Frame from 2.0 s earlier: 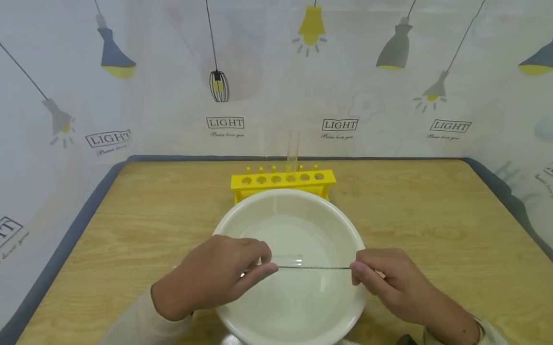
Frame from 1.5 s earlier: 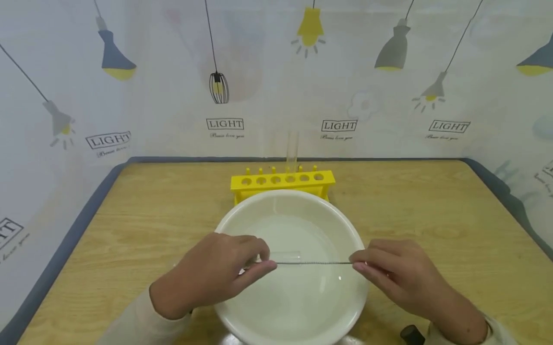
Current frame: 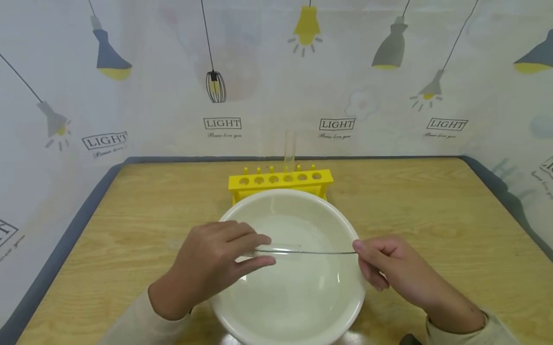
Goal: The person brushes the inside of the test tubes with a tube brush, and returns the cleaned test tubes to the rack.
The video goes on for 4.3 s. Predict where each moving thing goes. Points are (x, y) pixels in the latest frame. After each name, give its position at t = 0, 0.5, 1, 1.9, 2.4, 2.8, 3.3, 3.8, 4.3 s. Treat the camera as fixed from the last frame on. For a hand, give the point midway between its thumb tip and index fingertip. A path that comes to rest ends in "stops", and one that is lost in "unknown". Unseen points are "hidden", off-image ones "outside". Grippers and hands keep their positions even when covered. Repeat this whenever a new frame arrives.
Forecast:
right hand: (360, 257) (361, 261) (360, 266) (366, 272) (353, 276) (348, 262) (351, 252) (352, 244) (363, 250)

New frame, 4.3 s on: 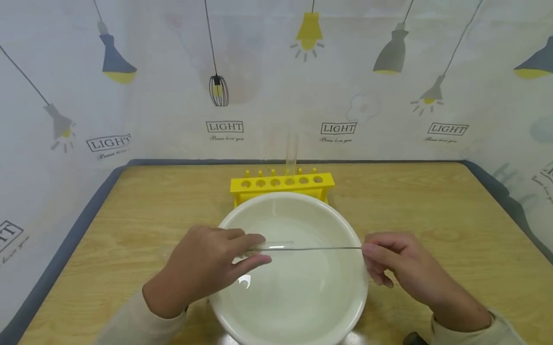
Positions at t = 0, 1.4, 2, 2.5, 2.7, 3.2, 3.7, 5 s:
wire-handled tube brush: (296, 249) (298, 249) (294, 248) (295, 239) (294, 238) (298, 237) (303, 241) (315, 234)
left hand: (267, 249) (268, 249) (263, 243) (260, 241) (257, 239) (252, 243) (259, 244) (257, 240)
right hand: (364, 253) (361, 244) (358, 248) (359, 242) (357, 241) (359, 235) (370, 245) (388, 231)

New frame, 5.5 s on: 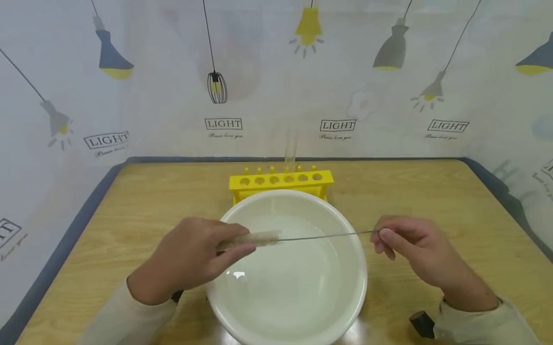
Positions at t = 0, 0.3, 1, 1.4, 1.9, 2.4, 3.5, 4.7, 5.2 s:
clear glass test tube: (223, 243) (220, 246) (223, 250) (227, 254) (234, 257) (239, 251) (237, 237) (225, 243) (230, 244)
wire-handled tube brush: (308, 238) (304, 240) (293, 244) (288, 249) (297, 251) (302, 246) (309, 232) (303, 235) (309, 237)
left hand: (254, 241) (249, 249) (252, 253) (257, 256) (266, 258) (267, 250) (263, 234) (246, 246) (249, 245)
right hand: (374, 232) (365, 233) (353, 244) (350, 251) (360, 251) (367, 242) (378, 232) (365, 231) (373, 230)

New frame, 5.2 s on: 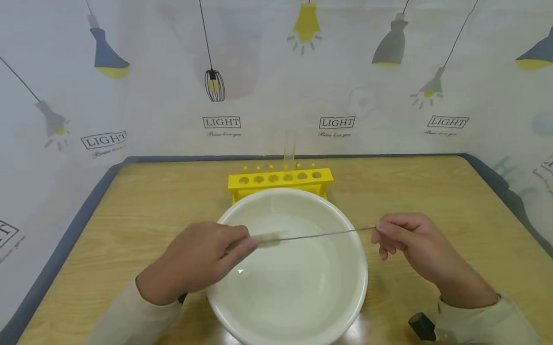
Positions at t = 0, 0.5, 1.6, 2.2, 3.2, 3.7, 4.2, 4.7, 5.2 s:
clear glass test tube: (230, 244) (231, 238) (225, 240) (224, 246) (223, 252) (228, 255) (228, 255) (228, 255) (232, 250)
wire-handled tube brush: (308, 236) (312, 231) (313, 226) (313, 234) (310, 242) (298, 247) (292, 249) (286, 249) (285, 243)
left hand: (249, 245) (257, 239) (242, 241) (244, 246) (246, 252) (249, 257) (249, 257) (250, 255) (259, 255)
right hand: (373, 228) (379, 227) (380, 218) (381, 224) (374, 228) (363, 236) (357, 243) (349, 248) (347, 246)

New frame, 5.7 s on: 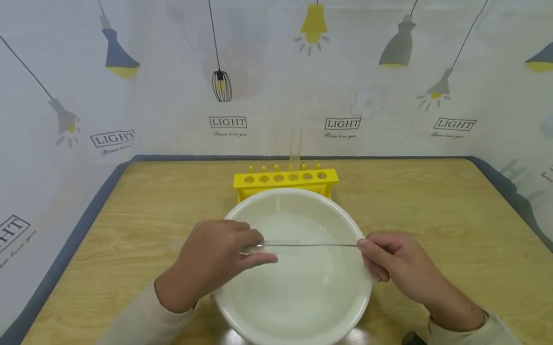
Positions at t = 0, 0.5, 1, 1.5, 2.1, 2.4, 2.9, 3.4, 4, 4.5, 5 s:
clear glass test tube: (240, 246) (244, 246) (237, 246) (236, 244) (234, 238) (233, 236) (228, 231) (227, 236) (211, 246) (203, 249) (185, 251)
wire-handled tube brush: (292, 245) (299, 245) (298, 247) (303, 244) (312, 235) (314, 233) (314, 228) (317, 230) (317, 239) stops
left hand: (267, 252) (271, 251) (255, 250) (253, 248) (253, 244) (253, 243) (248, 237) (244, 239) (239, 252) (231, 256) (216, 256)
right hand: (362, 252) (373, 245) (362, 250) (366, 245) (383, 236) (387, 231) (385, 228) (383, 231) (383, 234) (387, 236) (393, 233)

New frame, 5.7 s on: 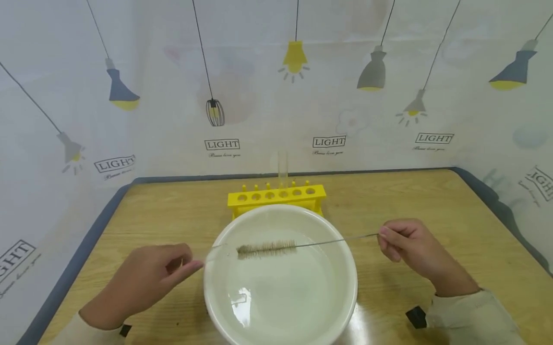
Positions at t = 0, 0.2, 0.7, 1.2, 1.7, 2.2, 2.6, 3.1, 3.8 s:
clear glass test tube: (171, 265) (183, 256) (205, 201) (218, 165) (233, 175) (239, 186) stops
wire-handled tube brush: (314, 243) (311, 255) (306, 266) (301, 268) (300, 269) stops
left hand: (201, 263) (200, 248) (218, 201) (230, 171) (245, 175) (247, 187) (237, 173) (282, 163) (291, 164)
right hand: (380, 238) (370, 241) (360, 249) (355, 251) (355, 252) (352, 253) stops

